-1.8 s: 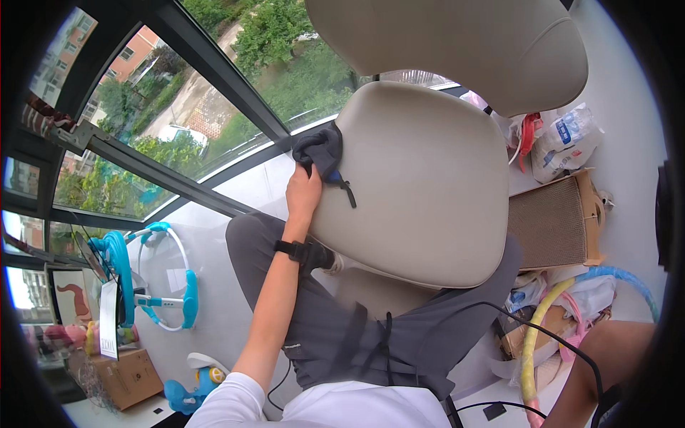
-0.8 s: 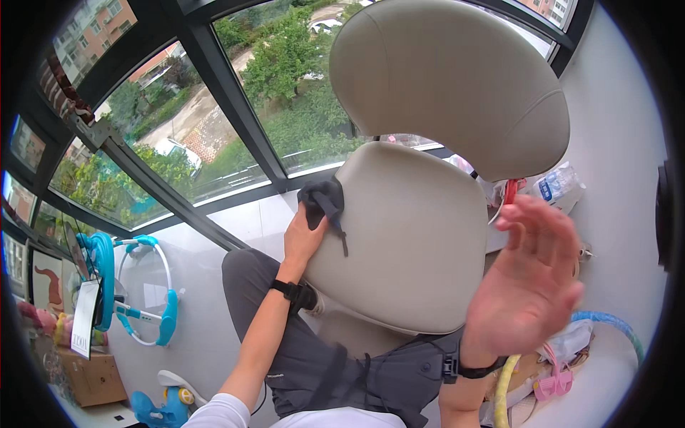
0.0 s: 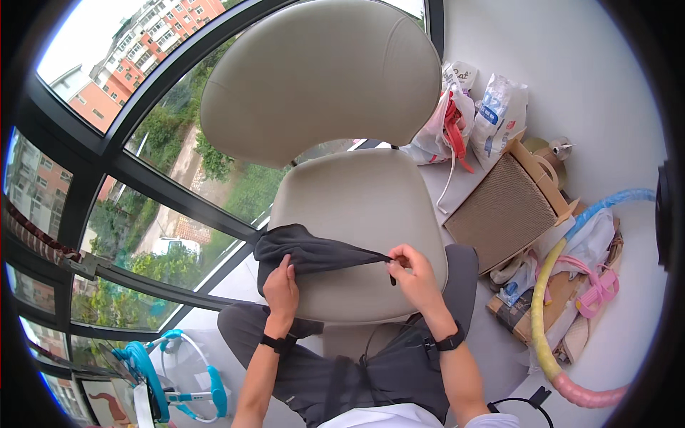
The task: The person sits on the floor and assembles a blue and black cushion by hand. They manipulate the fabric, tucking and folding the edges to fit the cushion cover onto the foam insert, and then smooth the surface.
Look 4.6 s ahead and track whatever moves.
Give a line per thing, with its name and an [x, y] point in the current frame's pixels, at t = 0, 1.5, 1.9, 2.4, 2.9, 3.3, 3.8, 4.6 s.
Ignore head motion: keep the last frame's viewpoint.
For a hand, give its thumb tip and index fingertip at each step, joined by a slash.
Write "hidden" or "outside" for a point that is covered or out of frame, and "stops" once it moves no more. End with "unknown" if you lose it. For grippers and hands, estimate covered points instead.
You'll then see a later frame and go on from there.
dark gray and blue cloth: [306, 253] [383, 279] [377, 310] [285, 341] [327, 279] [330, 284] [338, 284] [343, 287]
left hand: [286, 263]/[281, 255] [337, 310]/[334, 302] [321, 353]/[319, 345] [245, 345]/[233, 333] [326, 330]/[316, 285] [317, 322]/[293, 283] [346, 325]/[328, 293] [347, 325]/[324, 293]
right hand: [389, 263]/[390, 260] [348, 315]/[339, 303] [347, 344]/[340, 336] [351, 340]/[351, 330] [338, 332]/[333, 292] [320, 321]/[320, 276] [367, 326]/[358, 288] [348, 315]/[357, 277]

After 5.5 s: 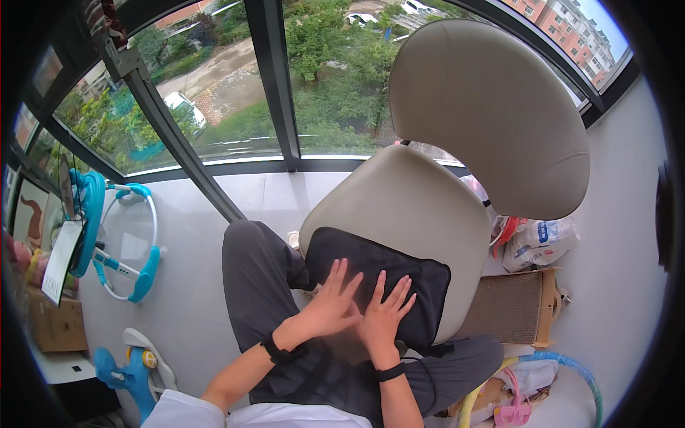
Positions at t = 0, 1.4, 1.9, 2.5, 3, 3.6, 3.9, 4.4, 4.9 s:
dark gray and blue cloth: [377, 278] [434, 297] [433, 294] [435, 312] [433, 313] [400, 268] [394, 269] [422, 277] [501, 300]
left hand: [359, 317]/[361, 275] [424, 316]/[437, 283] [430, 312]/[442, 282] [407, 337]/[433, 314] [423, 331]/[417, 328] [346, 287]/[353, 284] [328, 280]/[336, 266] [388, 291]/[403, 280] [469, 326]/[485, 333]
right hand: [350, 301]/[385, 273] [445, 294]/[478, 283] [453, 290]/[477, 286] [459, 326]/[471, 323] [432, 324]/[452, 317] [363, 280]/[374, 260] [342, 272]/[356, 249] [397, 298]/[421, 278] [495, 295]/[510, 294]

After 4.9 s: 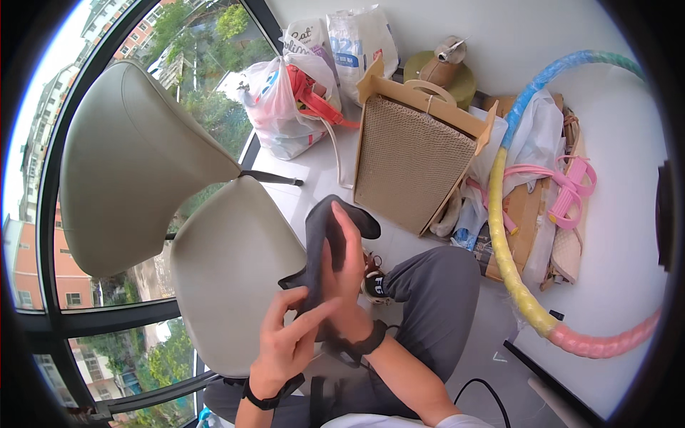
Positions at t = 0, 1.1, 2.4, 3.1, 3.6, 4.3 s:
dark gray and blue cloth: [324, 244] [328, 285] [309, 364] [344, 340] [366, 362] [338, 360]
left hand: [316, 322]/[341, 307] [334, 344]/[331, 317] [312, 391]/[307, 383] [346, 355]/[332, 325] [364, 369]/[353, 345] [337, 376]/[330, 363]
right hand: [321, 241]/[335, 210] [339, 268]/[345, 254] [318, 369]/[320, 362] [345, 353]/[337, 322] [362, 372]/[347, 346] [344, 363]/[336, 346]

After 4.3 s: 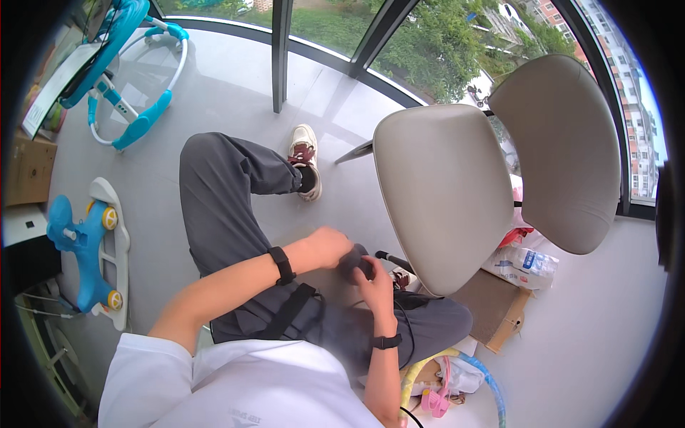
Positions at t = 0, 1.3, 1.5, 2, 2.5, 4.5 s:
dark gray and blue cloth: [354, 262] [374, 149] [386, 149] [376, 153] [366, 156] [406, 274]
left hand: [331, 260]/[342, 249] [373, 163]/[379, 144] [387, 163]/[386, 154] [380, 167]/[375, 155] [369, 158]/[370, 150] [397, 259]/[396, 251]
right hand: [356, 271]/[367, 258] [351, 213]/[352, 196] [351, 210]/[372, 190] [358, 183]/[374, 171] [344, 205]/[356, 193] [404, 277]/[418, 278]

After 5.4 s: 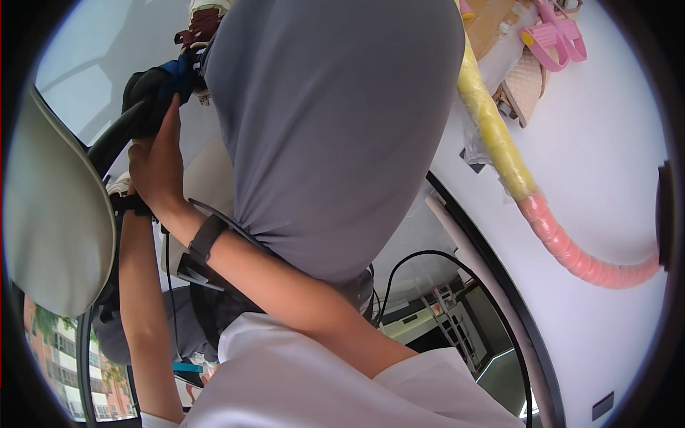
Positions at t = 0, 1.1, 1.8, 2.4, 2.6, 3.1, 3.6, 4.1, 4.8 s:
dark gray and blue cloth: [161, 91] [171, 23] [196, 13] [198, 23] [191, 27] [176, 38] [152, 63] [187, 81] [128, 187]
left hand: [147, 131]/[149, 121] [143, 45]/[149, 39] [169, 30]/[176, 25] [170, 39]/[177, 28] [166, 49]/[170, 36] [151, 73]/[152, 58] [142, 109]/[140, 89] [164, 128]/[155, 108] [169, 147]/[158, 130]
right hand: [138, 136]/[182, 95] [166, 158]/[175, 121] [162, 166]/[165, 132] [157, 165]/[161, 128] [154, 173]/[156, 139] [154, 173]/[155, 138] [132, 171]/[141, 125] [121, 139]/[151, 103] [140, 142]/[151, 116]

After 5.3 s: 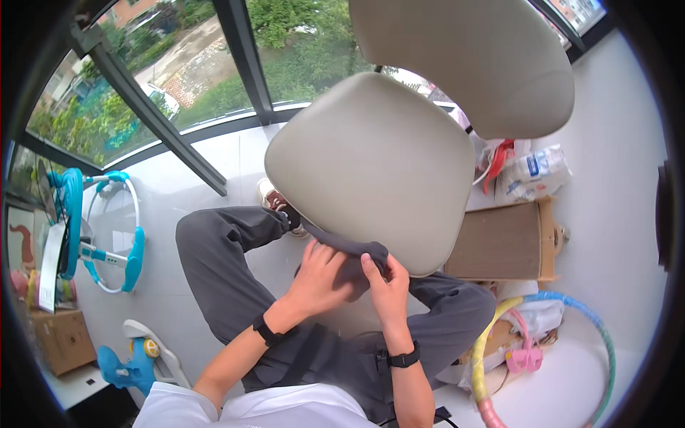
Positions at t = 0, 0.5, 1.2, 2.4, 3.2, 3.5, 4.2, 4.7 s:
dark gray and blue cloth: [353, 260] [336, 157] [328, 161] [343, 152] [343, 186] [357, 235] [362, 313] [331, 320]
left hand: [346, 282]/[347, 250] [339, 174]/[332, 142] [330, 183]/[323, 157] [347, 168]/[344, 138] [354, 208]/[347, 181] [366, 271]/[354, 250] [352, 340]/[351, 320] [324, 348]/[316, 332]
right hand: [363, 256]/[365, 253] [337, 167]/[355, 139] [331, 180]/[346, 157] [349, 170]/[368, 145] [353, 210]/[369, 189] [379, 258]/[386, 250] [347, 326]/[357, 322] [358, 347]/[360, 333]

